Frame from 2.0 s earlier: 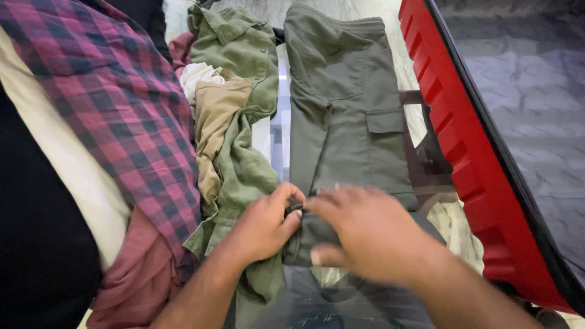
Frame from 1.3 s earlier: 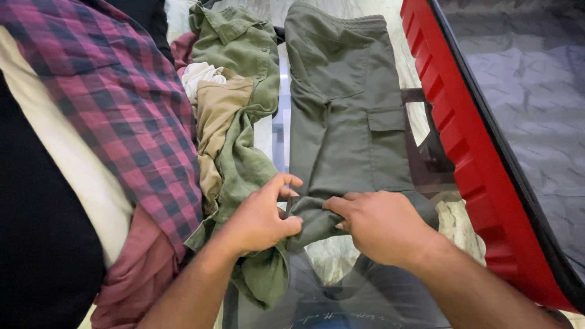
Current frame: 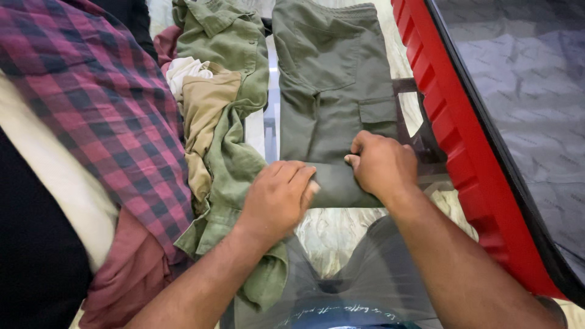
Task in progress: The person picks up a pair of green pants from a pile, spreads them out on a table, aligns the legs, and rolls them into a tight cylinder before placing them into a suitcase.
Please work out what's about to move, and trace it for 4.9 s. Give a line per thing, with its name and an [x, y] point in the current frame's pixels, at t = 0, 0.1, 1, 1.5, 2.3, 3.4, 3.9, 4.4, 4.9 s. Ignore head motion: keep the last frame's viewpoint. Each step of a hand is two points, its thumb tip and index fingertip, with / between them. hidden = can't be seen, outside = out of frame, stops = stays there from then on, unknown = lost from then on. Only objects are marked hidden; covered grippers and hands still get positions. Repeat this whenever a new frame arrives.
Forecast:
dark green cargo pants: [336, 108] [339, 107] [335, 144] [334, 142] [335, 161] [332, 170] [328, 157] [321, 156] [320, 148]
left hand: [312, 193]/[314, 170] [323, 213]/[311, 171] [326, 210]/[314, 178] [331, 230]/[315, 204] [326, 230]/[310, 203] [332, 222]/[318, 210] [326, 250]/[329, 203] [322, 197]/[328, 184] [328, 227]/[317, 166]
right hand: [346, 157]/[358, 150] [345, 155]/[359, 149] [344, 189]/[359, 200] [344, 182]/[353, 176] [348, 203]/[369, 216] [350, 229]/[357, 207] [345, 183]/[356, 189] [339, 169]/[352, 178] [330, 152]/[344, 157]

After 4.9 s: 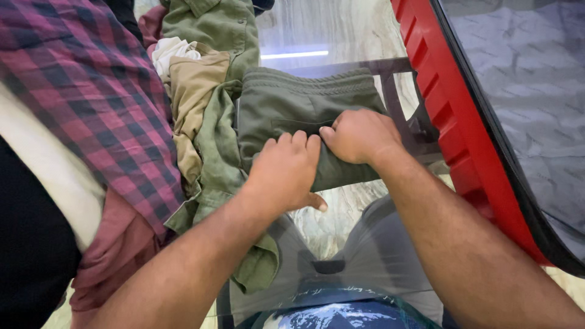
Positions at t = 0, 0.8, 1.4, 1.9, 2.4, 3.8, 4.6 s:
dark green cargo pants: [313, 128] [314, 135] [316, 126] [317, 149] [317, 143] [320, 126] [266, 117]
left hand: [321, 206]/[310, 146] [323, 181]/[307, 144] [304, 164]/[289, 140] [313, 168]/[298, 154] [302, 178]/[301, 137] [318, 137]/[311, 146] [214, 86]/[234, 75]
right hand: [323, 132]/[338, 138] [319, 125]/[335, 134] [320, 109]/[331, 111] [317, 116]/[334, 125] [319, 114]/[330, 118] [333, 151]/[313, 140] [358, 114]/[307, 128]

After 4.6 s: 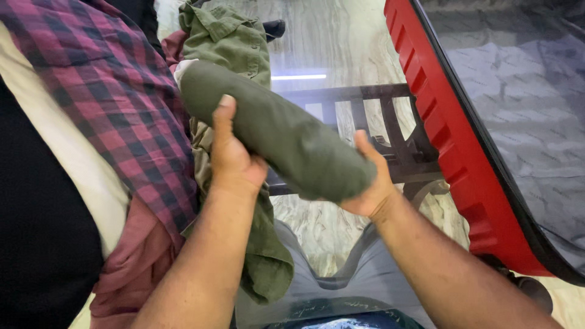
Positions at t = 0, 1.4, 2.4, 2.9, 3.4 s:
dark green cargo pants: [277, 133] outside [584, 211] [570, 259] [566, 229]
left hand: [227, 103]/[245, 93] [466, 72]/[456, 52] [533, 193]/[499, 204] [507, 248]/[494, 220] [535, 141]/[534, 105]

